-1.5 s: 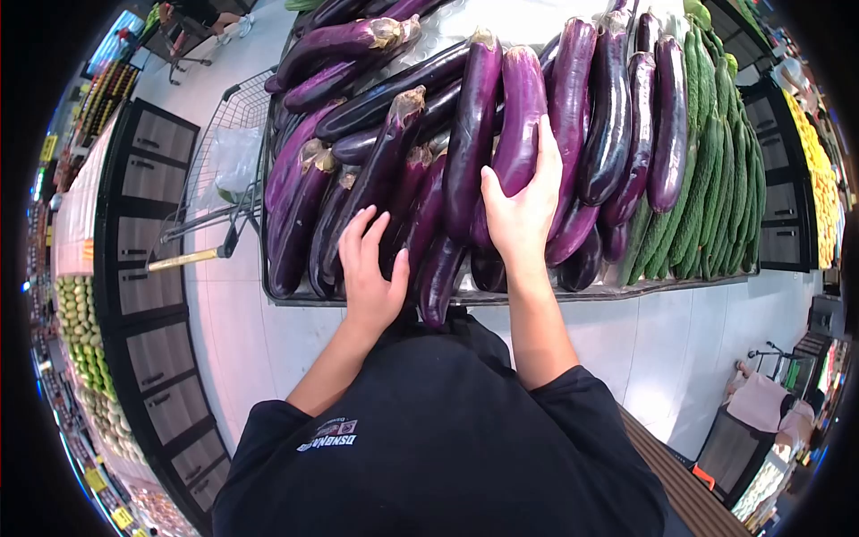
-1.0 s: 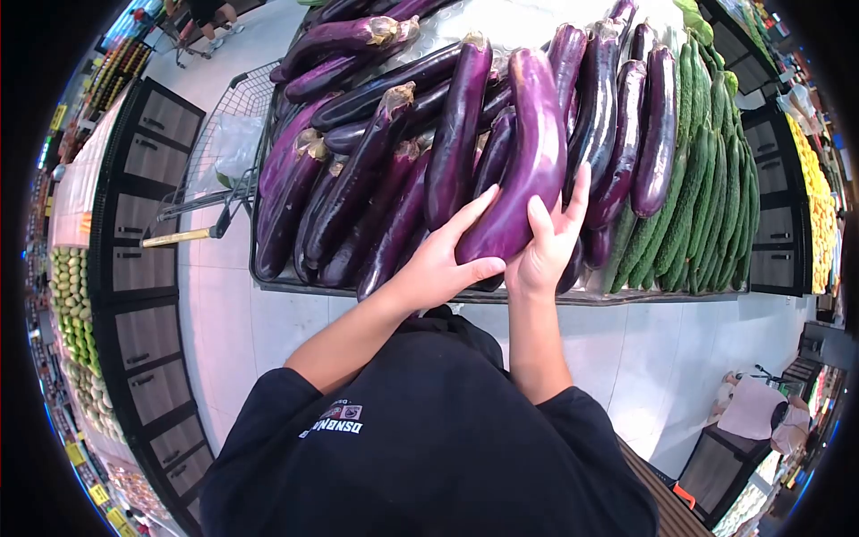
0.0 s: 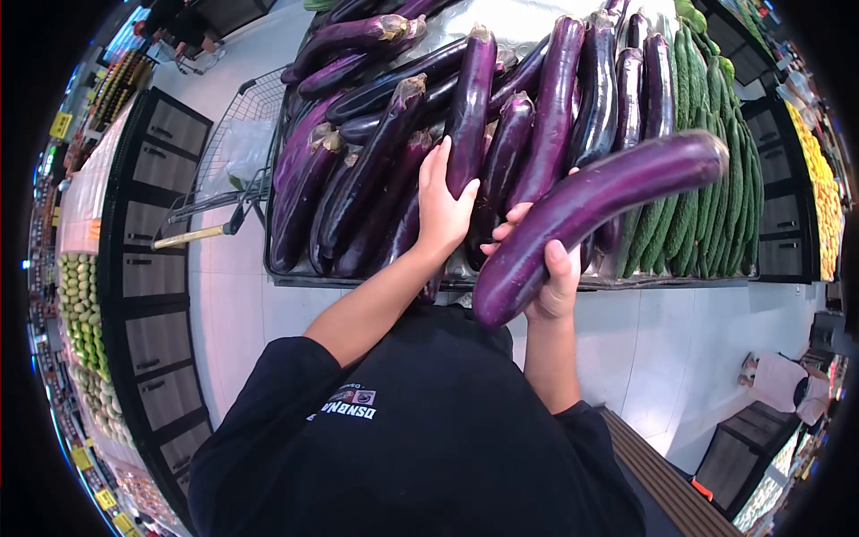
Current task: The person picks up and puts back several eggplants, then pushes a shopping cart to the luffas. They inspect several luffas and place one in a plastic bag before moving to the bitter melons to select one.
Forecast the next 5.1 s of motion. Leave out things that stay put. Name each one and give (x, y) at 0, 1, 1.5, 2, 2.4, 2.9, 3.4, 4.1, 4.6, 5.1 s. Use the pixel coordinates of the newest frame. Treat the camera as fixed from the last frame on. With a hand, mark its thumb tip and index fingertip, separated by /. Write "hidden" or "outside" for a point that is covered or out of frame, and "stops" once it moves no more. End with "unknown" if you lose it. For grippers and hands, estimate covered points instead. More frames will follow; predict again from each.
bright purple eggplant: (591, 199) (492, 138) (492, 141) (475, 143) (481, 151) (466, 141) stops
deep purple eggplant: (468, 110) (442, 124) (437, 141) (429, 140) (428, 145) (427, 132) stops
glossy violet eggplant: (659, 87) (659, 87) (659, 87) (659, 87) (659, 87) (659, 87) (659, 87) (677, 118) (682, 109) (659, 99)
left hand: (476, 185)/(444, 136) (423, 224)/(400, 168) (408, 225)/(390, 177) (397, 253)/(383, 202) (394, 250)/(379, 202) (423, 223)/(418, 178) (537, 201)/(523, 159) (575, 178)/(568, 140) (596, 171)/(595, 119) unknown
right hand: (554, 241)/(540, 195) (446, 159)/(502, 134) (445, 168)/(508, 131) (405, 202)/(483, 169) (419, 218)/(483, 192) (454, 243)/(488, 190) (664, 177)/(690, 152) (694, 168)/(667, 153) (697, 161)/(673, 139) (654, 151)/(677, 127)

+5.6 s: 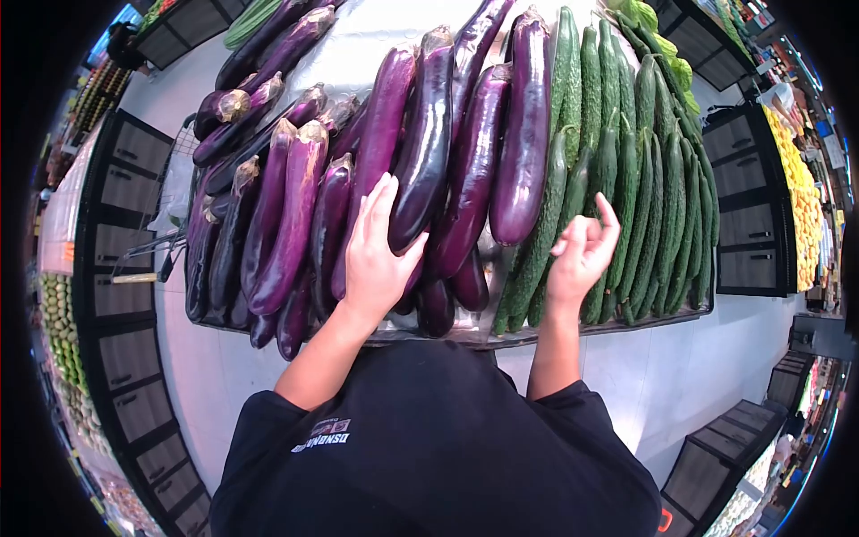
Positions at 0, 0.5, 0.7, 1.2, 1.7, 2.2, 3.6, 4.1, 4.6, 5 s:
shopping cart: (168, 208) (168, 208) (168, 208) (168, 208) (168, 208) (168, 208) (168, 208) (168, 208) (154, 203) (152, 189)
left hand: (421, 236)/(394, 178) (391, 229)/(362, 173) (425, 217)/(386, 166) (425, 236)/(406, 187) (353, 337)/(352, 335) (249, 415)/(252, 410) (142, 358)/(135, 345) (129, 306)/(123, 293) (130, 278)/(127, 267) (127, 260)/(126, 250)
right hand: (575, 215)/(599, 195) (451, 281)/(450, 258) (449, 289)/(443, 270) (443, 314)/(439, 293) (403, 346)/(410, 347) (260, 442)/(251, 423) (136, 378)/(130, 358) (132, 307)/(127, 290) (145, 267)/(156, 262) (146, 246)/(153, 244)

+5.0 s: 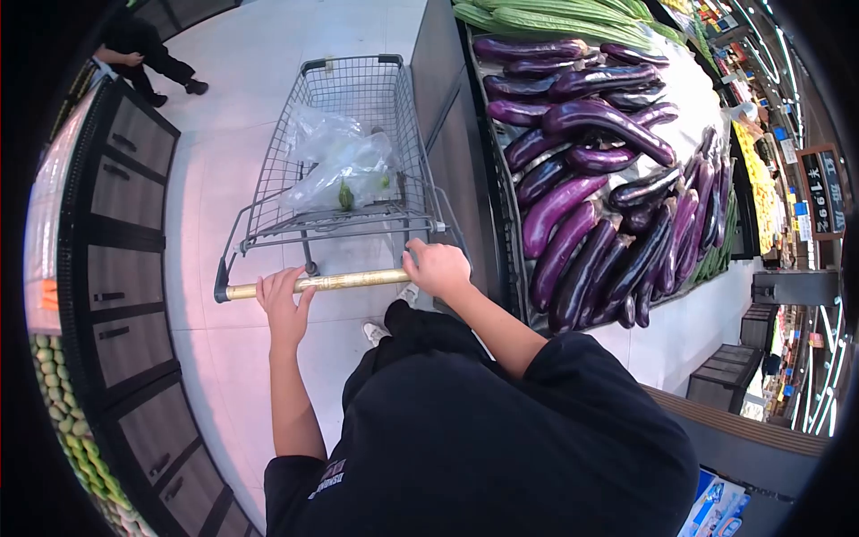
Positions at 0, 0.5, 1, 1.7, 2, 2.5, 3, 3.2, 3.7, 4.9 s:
shopping cart: (342, 164) (354, 128) (356, 103) (371, 81) (388, 65) (418, 51) (433, 44) stops
long curved purple eggplant: (611, 119) (611, 119) (611, 119) (611, 119) (611, 119) (611, 119) (635, 136) (633, 138) (603, 88) (600, 101)
straight dark eggplant: (604, 157) (604, 157) (604, 157) (604, 157) (604, 157) (604, 157) (617, 159) (616, 161) (624, 157) (644, 166)
left hand: (312, 289)/(301, 270) (311, 220)/(301, 210) (343, 151)/(334, 162) (363, 112)/(361, 114) (405, 94)/(400, 95) (469, 78)/(456, 75) (599, 138)/(623, 112) (602, 133)/(622, 111) (603, 88)/(600, 97) (604, 87)/(606, 115)
right hand: (405, 256)/(417, 254) (406, 197)/(415, 200) (410, 155)/(419, 161) (427, 135)/(439, 116) (551, 134)/(560, 122) (602, 152)/(636, 157) (591, 148)/(633, 157) (592, 151)/(631, 158) (632, 167)/(634, 172) (634, 157)/(653, 177)

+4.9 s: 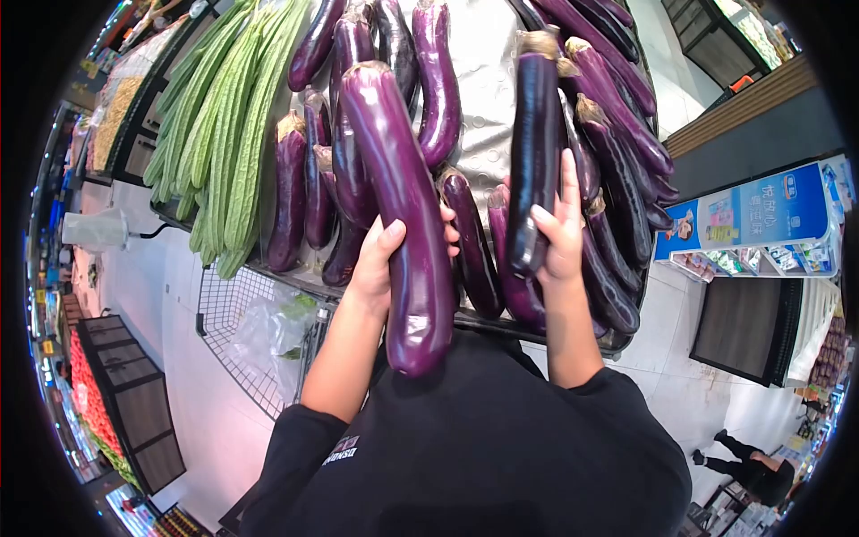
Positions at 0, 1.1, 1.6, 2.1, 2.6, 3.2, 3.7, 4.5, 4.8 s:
long curved purple eggplant: (409, 208) (505, 126) (516, 121) stops
straight dark eggplant: (536, 154) (592, 203) (575, 194) (566, 200) (557, 203) (524, 184) (453, 118) (352, 109) (361, 112)
slender purple eggplant: (438, 83) (438, 83) (438, 83) (444, 74) (472, 101) (474, 103) (474, 103) (410, 88) (428, 97)
left hand: (394, 223)/(434, 196) (518, 114)/(504, 96) (517, 214)/(497, 141) (446, 157)/(434, 107) (465, 187)/(454, 139) (493, 284)/(473, 206) (443, 244)/(414, 172) (353, 219)/(335, 183) (375, 226)/(325, 167)
right hand: (532, 210)/(559, 151) (601, 261)/(612, 202) (585, 257)/(595, 194) (576, 266)/(591, 197) (568, 265)/(583, 198) (525, 258)/(549, 181) (431, 177)/(487, 111) (404, 142)/(420, 97) (429, 180)/(421, 141)

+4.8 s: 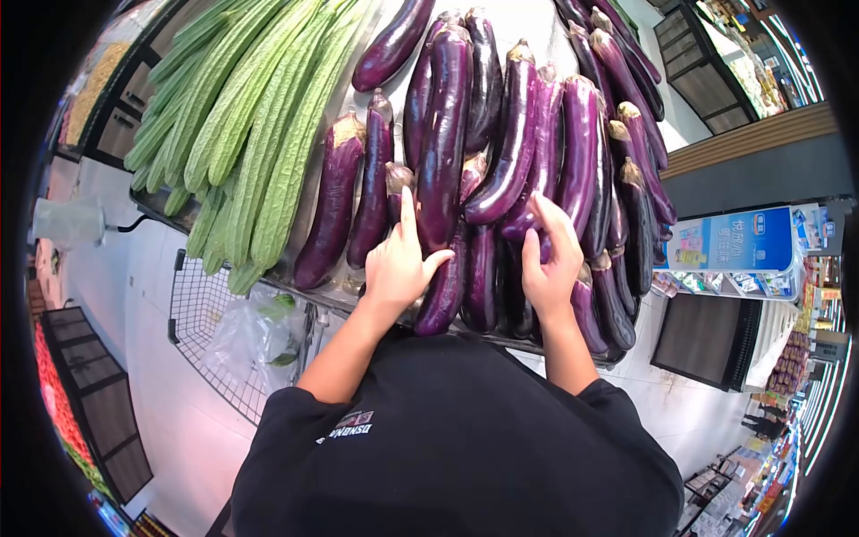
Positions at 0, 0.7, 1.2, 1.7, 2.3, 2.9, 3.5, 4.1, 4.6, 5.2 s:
left hand: (448, 258)/(402, 191) (450, 250)/(400, 197) (414, 287)/(375, 243) (375, 272)/(341, 257) (368, 273)/(344, 271) (321, 267)/(330, 273) (392, 304)/(369, 275) stops
right hand: (533, 232)/(537, 197) (525, 296)/(523, 269) (524, 307)/(519, 285) (480, 309)/(472, 286) (440, 312)/(428, 291) (435, 313)/(424, 294) (452, 316)/(449, 292) (427, 250)/(399, 219) (430, 261)/(407, 218) (423, 277)/(429, 229)

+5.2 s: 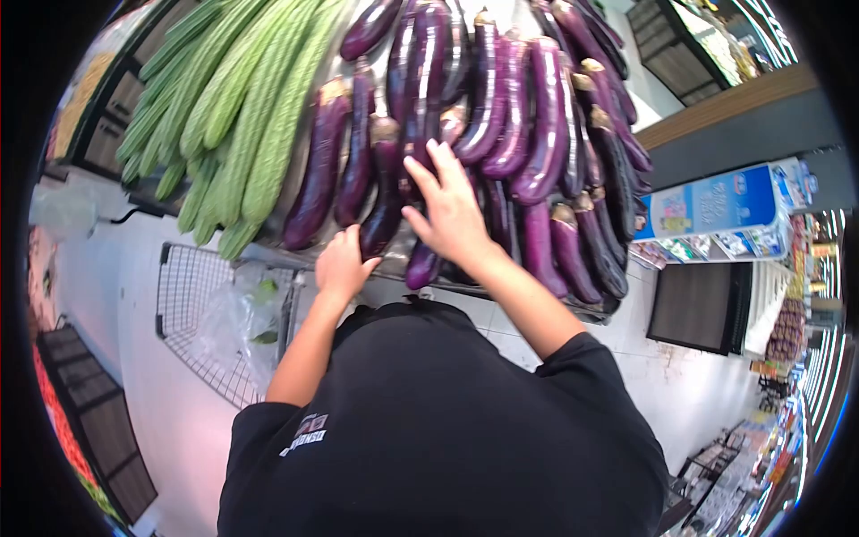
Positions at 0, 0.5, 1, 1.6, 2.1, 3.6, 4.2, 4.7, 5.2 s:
shopping cart: (225, 322) (225, 322) (225, 322) (249, 341) (247, 344) (229, 336) (226, 337) (207, 322) (189, 311)
left hand: (377, 261)/(355, 227) (376, 260)/(355, 228) (324, 307)/(298, 300) (329, 374)/(318, 369) (305, 472)/(301, 472) (250, 465)/(259, 464) (237, 451)/(247, 451) (213, 437)/(220, 438) (179, 416)/(187, 420)
right hand: (409, 211)/(411, 159) (487, 260)/(482, 244) (511, 274)/(507, 266) (397, 352)/(381, 348) (338, 379)/(330, 369) (285, 376)/(287, 368) (269, 364)/(271, 358) (227, 348)/(213, 334) (192, 325)/(188, 307)

